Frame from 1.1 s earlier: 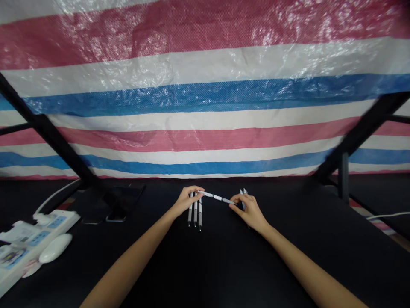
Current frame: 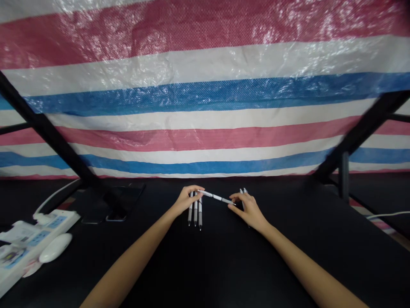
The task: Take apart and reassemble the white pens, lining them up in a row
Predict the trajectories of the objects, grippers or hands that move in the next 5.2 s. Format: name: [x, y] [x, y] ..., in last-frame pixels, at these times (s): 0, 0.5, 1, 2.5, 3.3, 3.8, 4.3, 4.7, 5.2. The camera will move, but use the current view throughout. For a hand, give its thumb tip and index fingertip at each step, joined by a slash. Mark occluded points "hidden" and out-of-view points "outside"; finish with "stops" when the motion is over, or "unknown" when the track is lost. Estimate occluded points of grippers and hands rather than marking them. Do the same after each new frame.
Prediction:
white pen with grey grip: [218, 198] [217, 197] [216, 197] [196, 196] [193, 201] [194, 203] stops
left hand: [203, 193]/[205, 190] [203, 193]/[205, 190] [203, 194]/[205, 190] [192, 182]/[193, 177] [193, 183]/[193, 178] [194, 185]/[193, 181] stops
right hand: [230, 203]/[229, 199] [229, 203]/[229, 201] [230, 202]/[229, 205] [240, 193]/[234, 197] [244, 191]/[237, 197] stops

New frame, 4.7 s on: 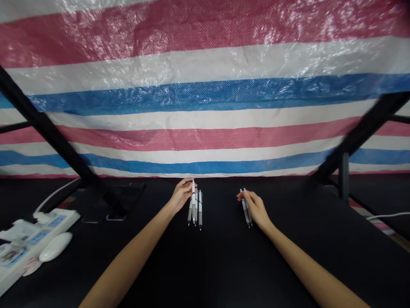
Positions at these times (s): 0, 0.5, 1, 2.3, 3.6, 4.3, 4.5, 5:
white pen with grey grip: [193, 201] [195, 203] [194, 200] [198, 199] [205, 208] stops
white pen with grey grip: [245, 208] [245, 208] [245, 208] [245, 208] [245, 208] [241, 206] [243, 203] [247, 194]
left hand: [194, 184]/[193, 179] [194, 185]/[193, 182] [193, 183]/[192, 180] [195, 183]/[193, 180] [205, 196]/[206, 190] [204, 195]/[205, 190] stops
right hand: [244, 190]/[237, 197] [245, 190]/[237, 197] [245, 190]/[237, 197] [245, 190]/[237, 197] [240, 202]/[238, 199] [240, 199]/[237, 197] [243, 195]/[239, 194] [247, 189]/[247, 183]

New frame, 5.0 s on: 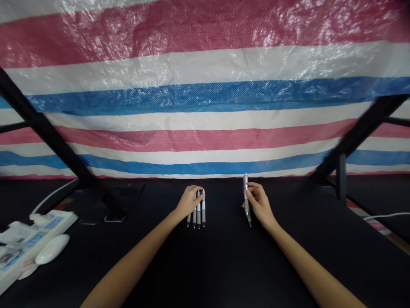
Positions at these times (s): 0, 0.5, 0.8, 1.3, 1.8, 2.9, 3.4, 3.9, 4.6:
white pen with grey grip: [246, 195] [241, 193] [236, 194] [225, 198] [222, 197] stops
right hand: [246, 190]/[246, 184] [240, 196]/[238, 187] [238, 196]/[233, 191] [234, 202]/[227, 197] [233, 202]/[229, 198] [234, 199]/[230, 196] stops

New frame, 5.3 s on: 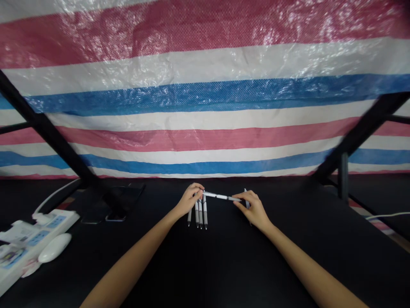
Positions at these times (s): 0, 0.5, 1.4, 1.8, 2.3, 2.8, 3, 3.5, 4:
white pen with grey grip: [221, 197] [221, 197] [221, 197] [219, 197] [218, 197] [215, 192] stops
left hand: [202, 190]/[201, 200] [201, 190]/[199, 201] [201, 190]/[201, 199] [201, 190]/[199, 201] [200, 188]/[197, 200] [194, 185]/[189, 196] [193, 184]/[189, 195] [191, 185]/[187, 194] [191, 185]/[191, 191]
right hand: [234, 200]/[232, 198] [234, 200]/[232, 198] [234, 201]/[232, 199] [233, 201]/[231, 201] [235, 200]/[232, 202] [236, 198]/[235, 197] [237, 197]/[235, 195] [239, 195]/[238, 194] [240, 195]/[240, 195]

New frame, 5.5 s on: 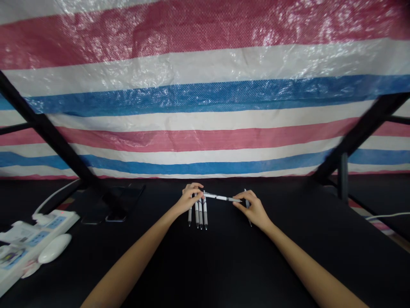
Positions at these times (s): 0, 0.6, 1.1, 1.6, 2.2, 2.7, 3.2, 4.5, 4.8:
white pen with grey grip: [221, 198] [220, 198] [220, 197] [219, 197] [219, 197] [219, 198] [219, 197] [219, 198] [212, 192]
left hand: [203, 193]/[204, 199] [203, 193]/[204, 200] [201, 191]/[203, 197] [201, 191]/[203, 196] [201, 191]/[203, 196] [201, 191]/[203, 196] [200, 191]/[202, 196] [203, 191]/[203, 194] [194, 182]/[196, 183]
right hand: [234, 202]/[233, 199] [234, 199]/[234, 204] [232, 202]/[233, 195] [235, 197]/[234, 206] [234, 198]/[235, 204] [234, 199]/[234, 206] [232, 201]/[234, 206] [232, 202]/[233, 212] [234, 202]/[232, 208]

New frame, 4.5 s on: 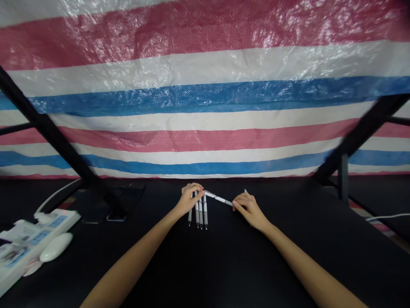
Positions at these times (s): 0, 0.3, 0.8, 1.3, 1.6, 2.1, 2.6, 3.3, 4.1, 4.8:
white pen with grey grip: [219, 198] [212, 192] [189, 203] [188, 208] stops
left hand: [203, 191]/[204, 194] [194, 182]/[196, 183] [188, 179]/[189, 183] [190, 183]/[187, 187] [188, 181]/[190, 184] [190, 183]/[193, 181] stops

